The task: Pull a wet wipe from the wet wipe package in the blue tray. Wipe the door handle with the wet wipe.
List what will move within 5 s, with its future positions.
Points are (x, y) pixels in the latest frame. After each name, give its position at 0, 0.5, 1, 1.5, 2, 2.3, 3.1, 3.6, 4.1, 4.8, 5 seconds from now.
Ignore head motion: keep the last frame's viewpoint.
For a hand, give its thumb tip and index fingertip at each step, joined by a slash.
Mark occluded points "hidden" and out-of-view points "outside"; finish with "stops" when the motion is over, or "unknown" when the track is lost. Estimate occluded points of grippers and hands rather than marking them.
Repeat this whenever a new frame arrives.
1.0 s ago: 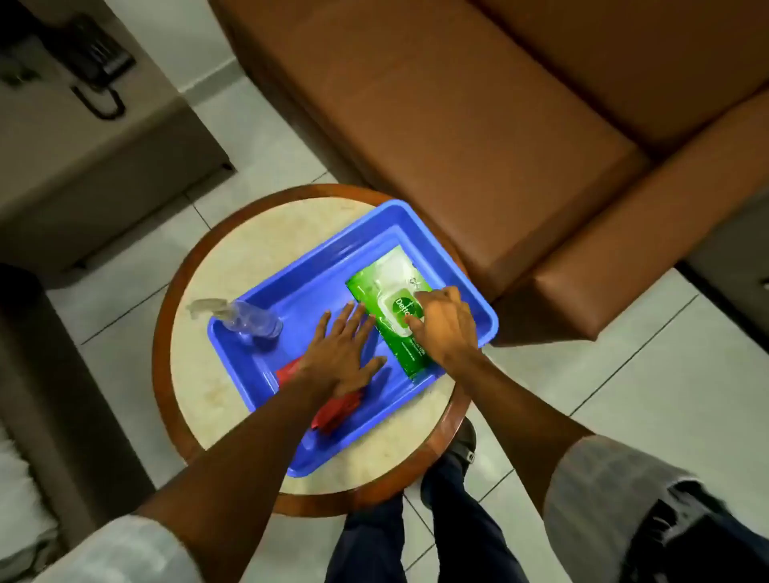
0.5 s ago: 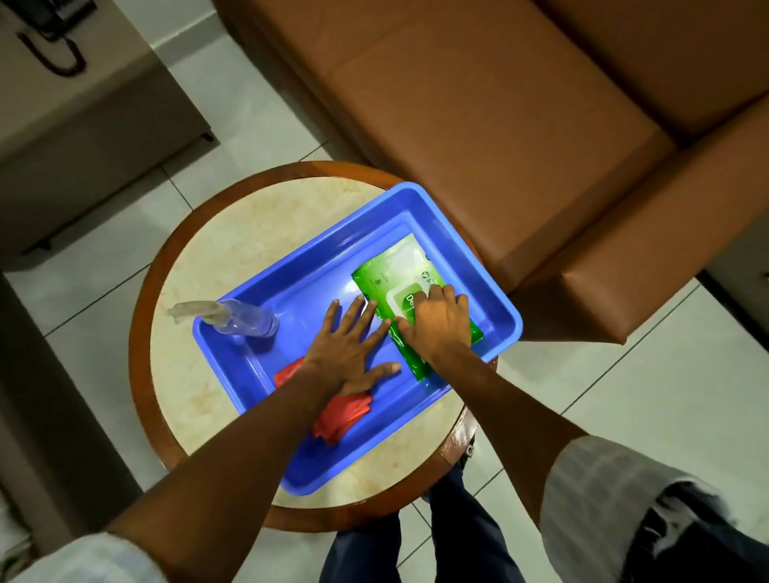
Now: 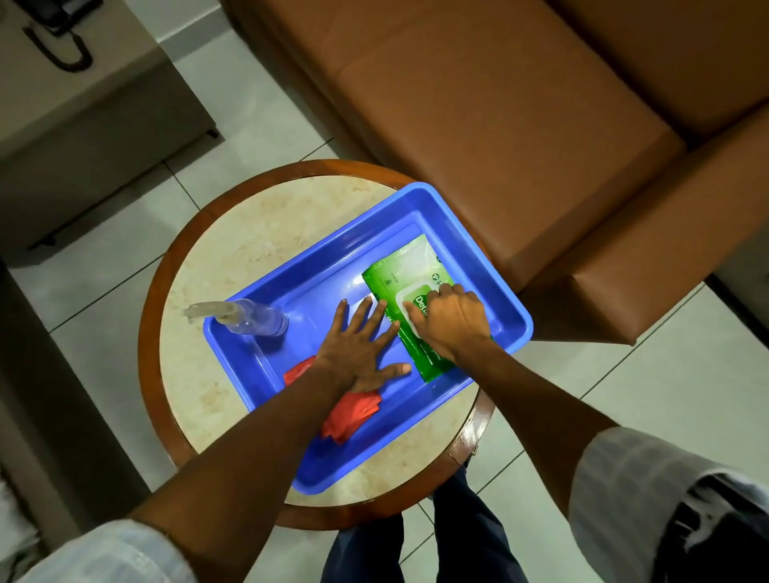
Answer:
white wet wipe: hidden hidden hidden hidden hidden hidden (422, 344) (443, 336) (709, 379) outside hidden
green wet wipe package: (419, 303) (421, 302) (422, 305) (428, 308) (422, 303) (420, 303) (425, 303) (431, 307) (562, 323) hidden hidden
left hand: (409, 367)/(398, 315) (407, 368)/(401, 316) (407, 369)/(398, 316) (412, 350)/(400, 311) (412, 356)/(416, 314) (412, 358)/(415, 315) (410, 352)/(421, 302) (421, 333)/(419, 316) (684, 362)/(711, 357) unknown
right hand: (409, 302)/(435, 303) (408, 317)/(434, 308) (404, 312)/(433, 300) (464, 285)/(460, 272) (432, 307)/(443, 312) (426, 306)/(434, 310) (440, 318)/(438, 319) (461, 316)/(463, 328) (761, 395)/(728, 386) unknown

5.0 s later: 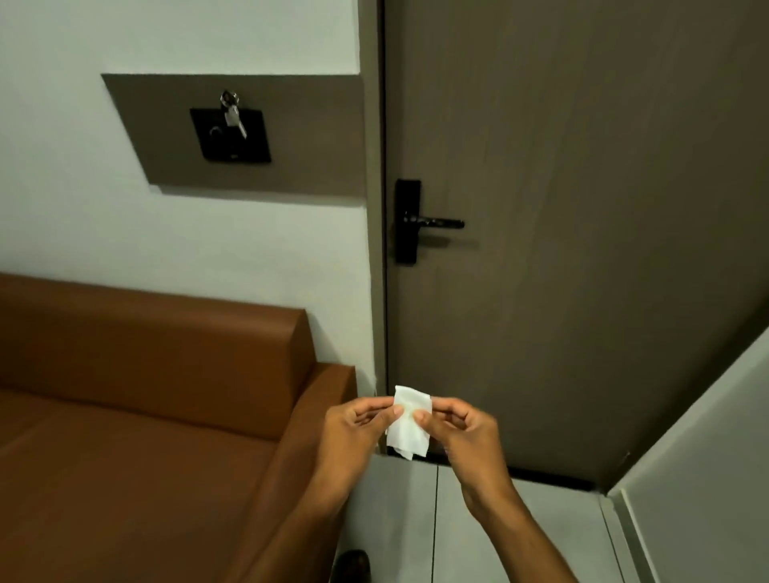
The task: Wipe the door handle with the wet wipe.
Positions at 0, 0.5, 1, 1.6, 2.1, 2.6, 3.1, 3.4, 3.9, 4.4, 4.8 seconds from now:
white wet wipe: (410, 422) (457, 219) (464, 223) (431, 230) (433, 229) (411, 226) (465, 225) (426, 222) (429, 222) (442, 216) (371, 365)
left hand: (400, 411)/(398, 398) (389, 219)/(383, 190) (374, 154)/(361, 119) (372, 156)/(354, 120) (372, 157)/(354, 121) (372, 157)/(354, 122) (372, 157)/(354, 122) (371, 155)/(353, 120) (372, 156)/(356, 121) (337, 180)/(332, 159) (347, 365)/(349, 365)
right hand: (416, 415)/(417, 402) (461, 229)/(459, 224) (452, 249)/(457, 226) (418, 273)/(419, 228) (419, 260)/(422, 228) (400, 261)/(401, 224) (446, 255)/(456, 224) (408, 256)/(414, 224) (420, 259)/(417, 224) (444, 226)/(439, 217) (369, 356)/(376, 345)

